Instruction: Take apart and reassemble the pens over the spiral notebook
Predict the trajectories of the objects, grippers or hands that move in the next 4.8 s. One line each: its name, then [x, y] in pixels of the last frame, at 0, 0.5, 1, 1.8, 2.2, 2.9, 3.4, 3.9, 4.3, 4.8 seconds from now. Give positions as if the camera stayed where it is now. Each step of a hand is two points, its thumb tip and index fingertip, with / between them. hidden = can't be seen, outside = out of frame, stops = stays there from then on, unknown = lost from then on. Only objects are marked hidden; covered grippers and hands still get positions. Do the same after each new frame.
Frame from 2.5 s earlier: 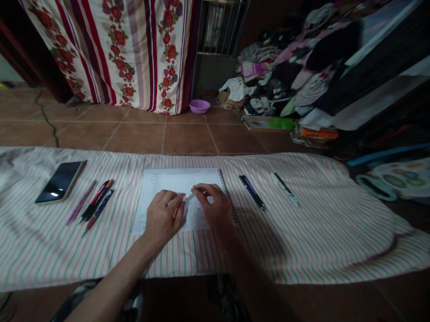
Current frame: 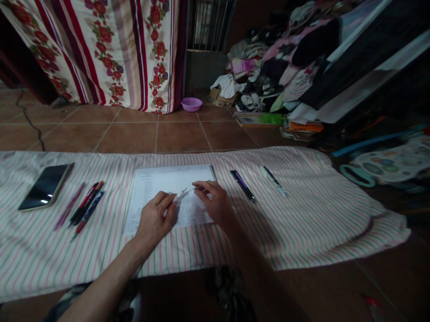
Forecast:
right hand: [197, 190]/[191, 186] [201, 182]/[200, 178] [199, 183]/[198, 182] [196, 186]/[195, 184] [196, 186]/[195, 184] [193, 188]/[192, 186] [190, 191]/[188, 189] [190, 192]/[188, 190] [197, 187]/[196, 182] [209, 195]/[206, 192]

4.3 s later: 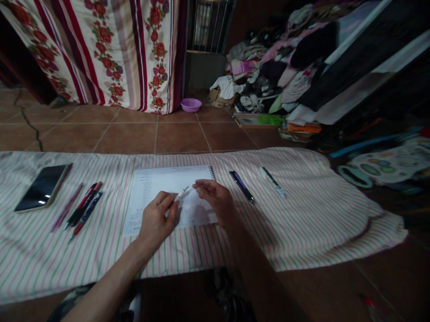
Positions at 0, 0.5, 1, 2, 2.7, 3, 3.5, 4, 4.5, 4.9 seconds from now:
right hand: [197, 188]/[196, 183] [208, 195]/[205, 193] [202, 197]/[199, 195] [199, 184]/[198, 184] [195, 188]/[195, 181] [194, 189]/[194, 183] [193, 191]/[192, 185] [193, 193]/[191, 186] [192, 194]/[191, 190] [190, 195]/[190, 192]

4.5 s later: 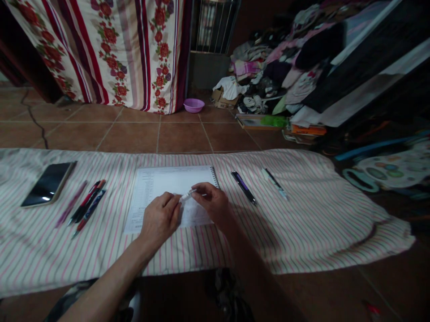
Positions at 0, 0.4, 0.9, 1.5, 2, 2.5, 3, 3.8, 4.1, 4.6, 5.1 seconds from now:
white pen with a pink band: [180, 199] [181, 199] [182, 199] [180, 198] [182, 199] [182, 199] [182, 199] [183, 201] [174, 201] [169, 201] [162, 197]
left hand: [179, 204]/[182, 198] [179, 204]/[182, 198] [180, 206]/[182, 197] [178, 203]/[181, 198] [180, 206]/[183, 198] [180, 205]/[182, 198] [180, 205]/[182, 197] [182, 207]/[184, 198] [179, 216]/[180, 207] [171, 201]/[175, 198] [163, 197]/[167, 195]
right hand: [193, 194]/[192, 190] [192, 195]/[192, 193] [191, 195]/[194, 199] [196, 194]/[191, 187] [194, 196]/[192, 199] [195, 196]/[192, 190] [195, 196]/[193, 200] [189, 201]/[187, 200] [189, 200]/[187, 200] [189, 200]/[188, 199] [186, 197]/[185, 191]

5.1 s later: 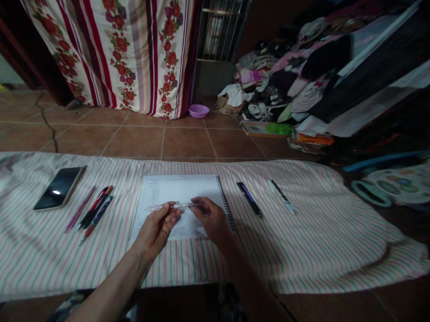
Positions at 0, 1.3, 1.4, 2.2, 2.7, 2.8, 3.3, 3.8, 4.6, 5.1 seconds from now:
white pen with a pink band: [168, 207] [174, 206] [174, 206] [172, 205] [173, 207] stops
left hand: [169, 207]/[173, 205] [177, 207]/[178, 203] [177, 207]/[178, 203] [175, 207]/[175, 203] [178, 207]/[179, 204] [179, 207]/[179, 204] [182, 208]/[182, 206] [178, 206]/[180, 203] [183, 207]/[182, 206] [179, 207]/[181, 205]
right hand: [192, 208]/[191, 202] [198, 207]/[197, 201] [197, 207]/[197, 203] [197, 205]/[194, 200] [197, 206]/[195, 205] [198, 206]/[195, 208] [198, 203]/[198, 216] unknown

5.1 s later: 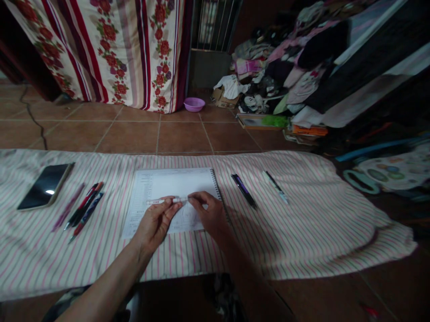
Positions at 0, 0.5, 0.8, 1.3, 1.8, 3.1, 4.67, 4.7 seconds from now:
white pen with a pink band: [168, 200] [167, 200] [167, 200] [168, 200] [167, 200] [170, 201] [199, 195] [206, 190]
left hand: [171, 201]/[173, 199] [171, 201]/[171, 198] [173, 201]/[173, 199] [171, 201]/[171, 198] [171, 201]/[172, 198] [172, 202]/[174, 199] [190, 213]/[193, 203] [191, 214]/[195, 205]
right hand: [191, 199]/[188, 200] [191, 199]/[188, 195] [191, 199]/[189, 201] [191, 199]/[188, 197] [191, 199]/[188, 197] [192, 196]/[192, 201] [228, 197]/[223, 199] [235, 195]/[229, 197]

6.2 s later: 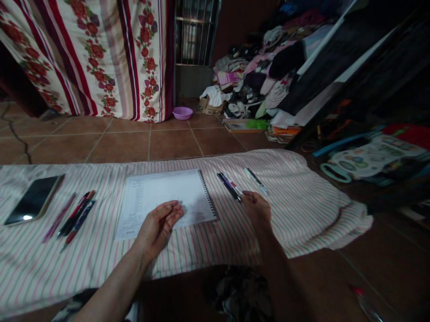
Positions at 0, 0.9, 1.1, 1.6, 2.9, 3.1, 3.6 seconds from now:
white pen with a pink band: [233, 184] [231, 183] [231, 183] [231, 183] [235, 187] [241, 179] [198, 166]
left hand: [172, 209]/[177, 203] [167, 206]/[170, 203] [149, 202]/[155, 199] [100, 208]/[105, 205] unknown
right hand: [244, 196]/[243, 194] [236, 188]/[235, 184] [204, 189]/[203, 185] [177, 193]/[175, 190] [243, 196]/[240, 193] [247, 191]/[243, 190] [205, 182]/[200, 179]

